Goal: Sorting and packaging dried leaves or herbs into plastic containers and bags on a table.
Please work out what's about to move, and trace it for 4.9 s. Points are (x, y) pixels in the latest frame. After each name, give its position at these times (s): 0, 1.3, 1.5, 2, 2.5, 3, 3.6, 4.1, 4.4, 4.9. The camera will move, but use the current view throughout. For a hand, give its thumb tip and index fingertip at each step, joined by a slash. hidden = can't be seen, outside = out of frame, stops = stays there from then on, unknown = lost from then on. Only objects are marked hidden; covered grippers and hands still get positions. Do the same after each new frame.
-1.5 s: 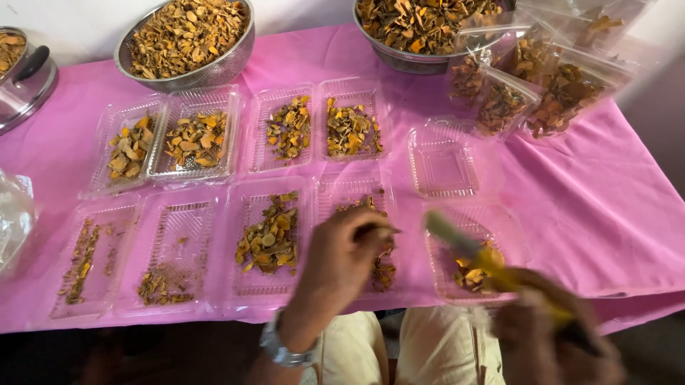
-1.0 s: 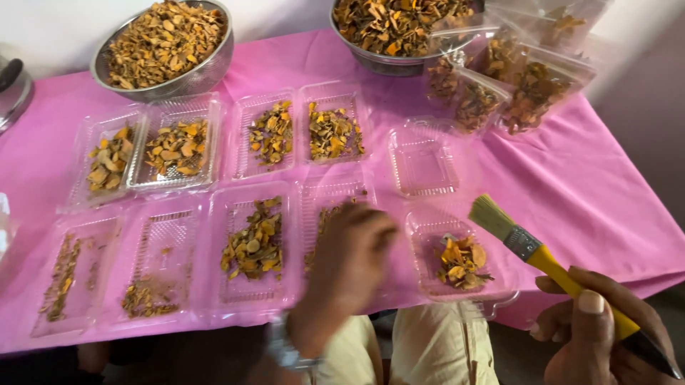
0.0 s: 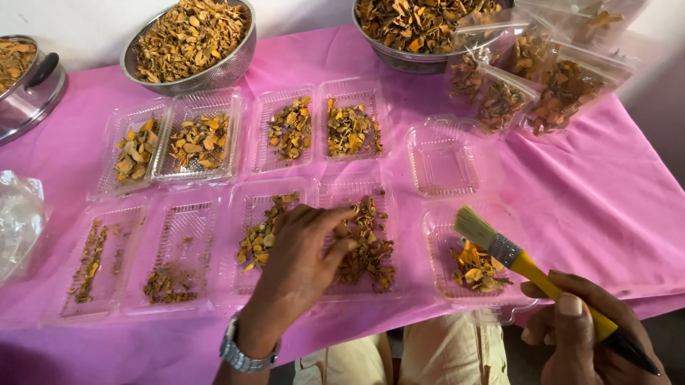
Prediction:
yellow-handled paintbrush: (538, 278) (434, 285) (425, 291) (566, 278) (521, 272) (493, 278) (420, 292) (561, 274) (586, 277) (558, 273)
pinch of dried herb pieces: hidden (348, 240) (353, 246) (448, 248) hidden hidden hidden hidden hidden hidden
pinch of dried herb pieces: hidden hidden hidden hidden hidden (347, 238) (350, 233) (425, 235) hidden hidden
left hand: (353, 248)/(352, 218) (350, 253)/(351, 242) (355, 253)/(357, 243) (439, 249)/(437, 246) (335, 274)/(354, 243) (345, 247)/(351, 234) (350, 234)/(358, 229) (424, 237)/(430, 234) (459, 264)/(470, 258) (308, 238)/(351, 200)
right hand: (575, 292)/(561, 276) (452, 314)/(448, 289) (443, 309)/(436, 289) (599, 302)/(592, 277) (553, 290)/(542, 266) (518, 292)/(510, 271) (438, 306)/(429, 289) (588, 292)/(572, 269) (632, 302)/(611, 273) (597, 289)/(579, 266)

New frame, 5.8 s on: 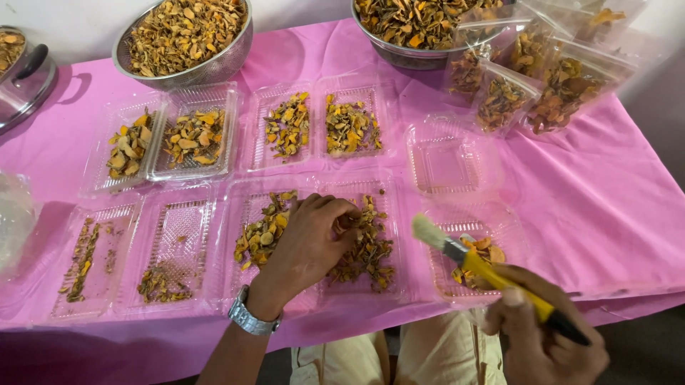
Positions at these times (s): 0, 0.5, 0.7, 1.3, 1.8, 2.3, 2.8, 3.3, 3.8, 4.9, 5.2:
yellow-handled paintbrush: (490, 275) (447, 271) (464, 273) (601, 287) (566, 282) (568, 286) (563, 286) (545, 287) (531, 289) (598, 286) (595, 284)
pinch of dried herb pieces: (353, 222) (361, 219) (374, 221) (459, 246) hidden hidden hidden hidden hidden hidden hidden
left hand: (357, 235)/(358, 216) (359, 230)/(362, 211) (373, 230)/(376, 215) (444, 251)/(453, 248) (347, 263)/(357, 216) (368, 252)/(383, 235) (352, 224)/(364, 206) (333, 256)/(356, 225) (351, 242)/(357, 231) (453, 252)/(445, 248) (387, 241)/(395, 234)
right hand: (519, 285)/(507, 265) (464, 288)/(452, 272) (490, 283)/(478, 271) (653, 310)/(628, 286) (612, 296)/(593, 278) (608, 304)/(591, 282) (604, 303)/(587, 284) (585, 304)/(567, 286) (563, 302)/(549, 285) (648, 303)/(621, 282) (645, 299)/(618, 280)

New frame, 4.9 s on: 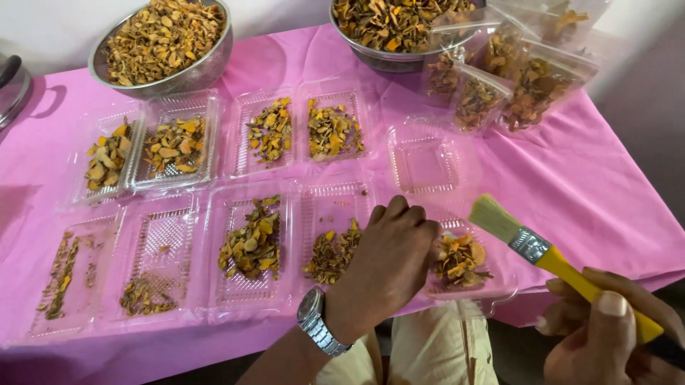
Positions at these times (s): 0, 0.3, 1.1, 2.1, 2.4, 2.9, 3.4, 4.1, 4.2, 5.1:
yellow-handled paintbrush: (569, 275) (568, 273) (535, 271) (433, 273) (439, 266) (573, 261) (562, 257) (560, 265) (560, 265) (422, 284)
pinch of dried herb pieces: hidden hidden hidden (347, 237) (351, 234) (438, 240) hidden hidden hidden hidden
pinch of dried herb pieces: hidden hidden hidden hidden hidden hidden hidden hidden (359, 248) (345, 228)
left hand: (434, 249)/(426, 245) (370, 241)/(377, 233) (313, 263)/(327, 246) (348, 247)/(347, 243) (356, 244)/(356, 235) (427, 248)/(431, 249) (361, 291)/(351, 229) (351, 267)/(358, 247) (351, 264)/(356, 244) (345, 232)/(349, 227)
right hand: (614, 288)/(590, 270) (612, 285)/(589, 268) (574, 278)/(555, 265) (451, 284)/(437, 269) (468, 272)/(455, 259) (616, 271)/(591, 258) (610, 269)/(582, 257) (603, 273)/(576, 261) (603, 273)/(577, 261) (441, 292)/(429, 275)

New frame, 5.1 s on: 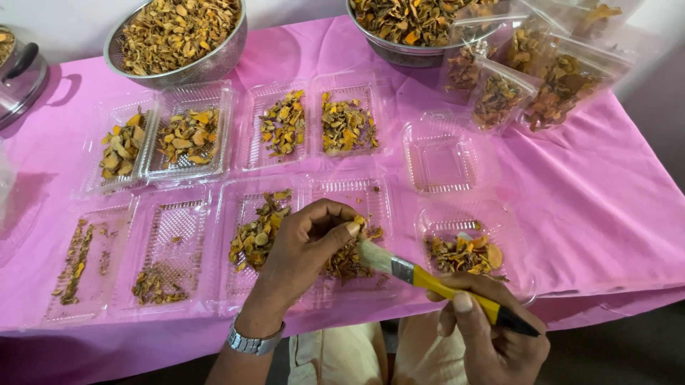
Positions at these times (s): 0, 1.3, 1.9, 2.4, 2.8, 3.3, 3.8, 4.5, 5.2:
yellow-handled paintbrush: (437, 284) (597, 278) (577, 278) (573, 279) (571, 280) (564, 284) (548, 283) (477, 273) (542, 270)
pinch of dried herb pieces: hidden hidden hidden hidden hidden hidden hidden (368, 222) (396, 224)
left hand: (359, 229)/(363, 223) (421, 240)/(430, 231) (334, 275)/(350, 233) (349, 240)/(349, 223) (346, 233)/(352, 220) (357, 249)/(375, 233) (362, 253)/(372, 235) (368, 232)/(370, 216) (399, 236)/(401, 222)
right hand: (457, 294)/(444, 276) (646, 299)/(620, 278) (627, 297)/(605, 274) (621, 295)/(597, 275) (618, 296)/(593, 276) (606, 299)/(587, 280) (587, 296)/(567, 278) (498, 299)/(487, 270) (573, 284)/(557, 269)

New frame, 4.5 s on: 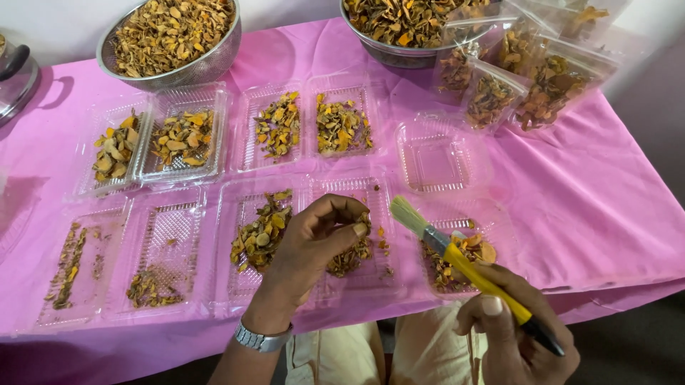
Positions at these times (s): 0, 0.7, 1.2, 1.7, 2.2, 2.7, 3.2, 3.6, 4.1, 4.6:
yellow-handled paintbrush: (471, 272) (535, 268) (606, 280) (569, 272) (563, 279) (548, 281) (479, 273) (441, 280) (582, 282) (583, 281)
pinch of dried herb pieces: (364, 222) (392, 224) (458, 239) hidden hidden hidden hidden hidden hidden hidden
pinch of dried herb pieces: hidden hidden hidden hidden hidden hidden (344, 224) (354, 226) (454, 244) hidden
left hand: (364, 232)/(366, 217) (395, 236)/(397, 223) (448, 248)/(448, 244) (337, 281)/(337, 233) (319, 257)/(338, 242) (336, 251)/(337, 239) (345, 229)/(348, 225) (354, 232)/(359, 225) (453, 250)/(447, 245) (361, 234)/(357, 209)
right hand: (492, 297)/(481, 268) (565, 281)/(549, 267) (656, 294)/(625, 277) (613, 283)/(590, 268) (604, 292)/(584, 273) (582, 288)/(559, 273) (497, 296)/(486, 272) (472, 297)/(459, 279) (628, 300)/(604, 279) (625, 295)/(601, 278)

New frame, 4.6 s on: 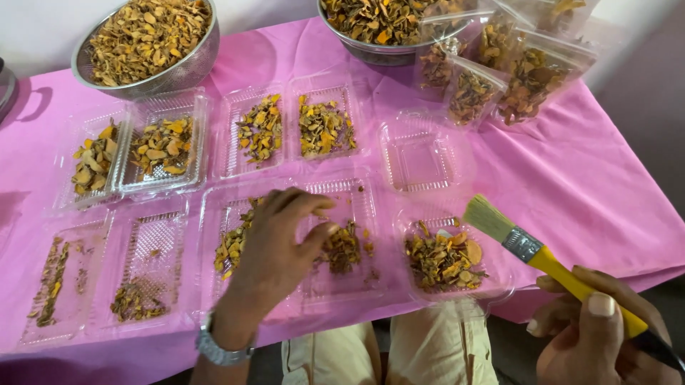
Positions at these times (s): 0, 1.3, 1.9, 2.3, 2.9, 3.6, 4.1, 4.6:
yellow-handled paintbrush: (561, 274) (539, 277) (503, 277) (400, 281) (539, 268) (569, 276) (543, 268) (536, 271)
pinch of dried herb pieces: hidden hidden (323, 226) (324, 226) (410, 233) hidden hidden hidden
left hand: (341, 235)/(337, 210) (317, 270)/(332, 221) (331, 230)/(330, 226) (328, 231)/(331, 226) (409, 237)/(408, 239) (416, 259)/(433, 248) (301, 274)/(322, 234) (298, 263)/(331, 248)
right hand: (601, 287)/(578, 270) (574, 286)/(553, 271) (528, 287)/(513, 270) (422, 301)/(416, 278) (574, 283)/(553, 263) (617, 291)/(592, 273) (589, 283)/(567, 264) (580, 286)/(559, 267)

